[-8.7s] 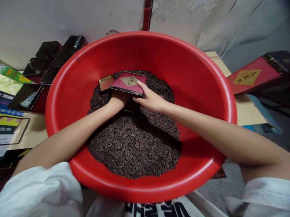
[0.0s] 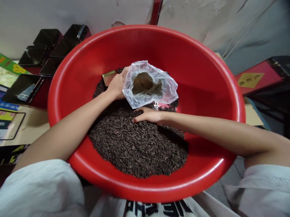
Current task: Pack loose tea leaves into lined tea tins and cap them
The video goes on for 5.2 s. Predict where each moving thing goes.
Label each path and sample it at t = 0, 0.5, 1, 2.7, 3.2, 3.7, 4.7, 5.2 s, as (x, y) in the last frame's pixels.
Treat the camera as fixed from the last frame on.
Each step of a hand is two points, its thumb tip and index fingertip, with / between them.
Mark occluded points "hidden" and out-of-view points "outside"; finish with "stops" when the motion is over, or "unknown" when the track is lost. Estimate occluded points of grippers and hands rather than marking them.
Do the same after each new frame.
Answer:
red and black tea tin: (138, 87) (139, 86) (140, 85) hidden (140, 88) (137, 87) (144, 91) (145, 90)
clear plastic liner bag: (150, 86) (149, 85) (153, 90) hidden (148, 87) (139, 89) (152, 91) (153, 88)
handful of dark tea leaves: hidden (150, 121) (155, 88) hidden (137, 123) (157, 98) hidden hidden
left hand: (133, 86)/(135, 73) (133, 85)/(134, 70) (138, 91)/(141, 71) unknown
right hand: (132, 122)/(131, 120) (139, 116)/(135, 118) (160, 60)/(145, 72) unknown

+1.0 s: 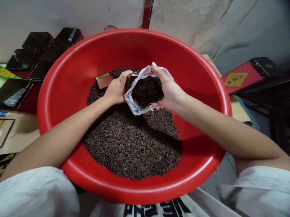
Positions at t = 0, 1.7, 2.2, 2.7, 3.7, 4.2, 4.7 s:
red and black tea tin: (134, 87) hidden (134, 90) (131, 90) (138, 93) (139, 92) (136, 90)
clear plastic liner bag: (146, 92) hidden (142, 89) (133, 91) (145, 93) (146, 90) (144, 88)
handful of dark tea leaves: (148, 90) hidden (131, 125) (148, 100) hidden hidden hidden

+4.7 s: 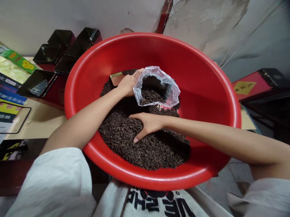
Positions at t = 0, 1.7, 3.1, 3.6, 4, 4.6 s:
red and black tea tin: (149, 89) (147, 81) (147, 81) (148, 83) (148, 85) (147, 88)
clear plastic liner bag: (156, 88) (154, 68) (155, 74) (156, 78) (156, 84) (157, 93)
handful of dark tea leaves: hidden hidden hidden hidden (160, 119) (169, 90)
left hand: (140, 87)/(145, 71) (139, 92)/(138, 79) (138, 92)/(138, 79) (138, 93)/(139, 73) unknown
right hand: (134, 141)/(127, 124) (164, 74)/(157, 79) unknown

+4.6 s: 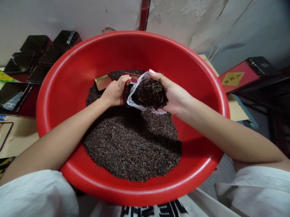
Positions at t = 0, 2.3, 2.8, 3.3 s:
clear plastic liner bag: (143, 95) (141, 80) (141, 85) (148, 92)
handful of dark tea leaves: (150, 93) hidden (150, 124) (151, 86)
left hand: (128, 98)/(131, 79) (126, 99)/(123, 75) (126, 96)/(125, 78) (131, 99)/(131, 77)

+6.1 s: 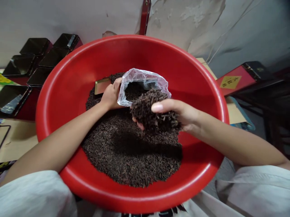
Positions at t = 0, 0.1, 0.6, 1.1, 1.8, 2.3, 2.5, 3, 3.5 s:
red and black tea tin: (136, 92) (133, 92) (136, 91) (134, 89) (131, 86) (136, 95) (135, 92) stops
clear plastic liner bag: (143, 84) (137, 87) (143, 84) (136, 62) (141, 80) (144, 94) (143, 89) stops
handful of dark tea leaves: (154, 113) (161, 99) (144, 93) hidden hidden hidden hidden (138, 133) (146, 126)
left hand: (127, 94)/(126, 83) (131, 99)/(128, 82) (130, 101)/(126, 78) unknown
right hand: (146, 109)/(135, 117) (152, 82)/(140, 94) (140, 85)/(136, 85) (164, 66)/(163, 65) (139, 115)/(144, 108) (128, 130)/(131, 113) (128, 135)/(130, 122) (125, 129)/(129, 128) (137, 133)/(132, 125)

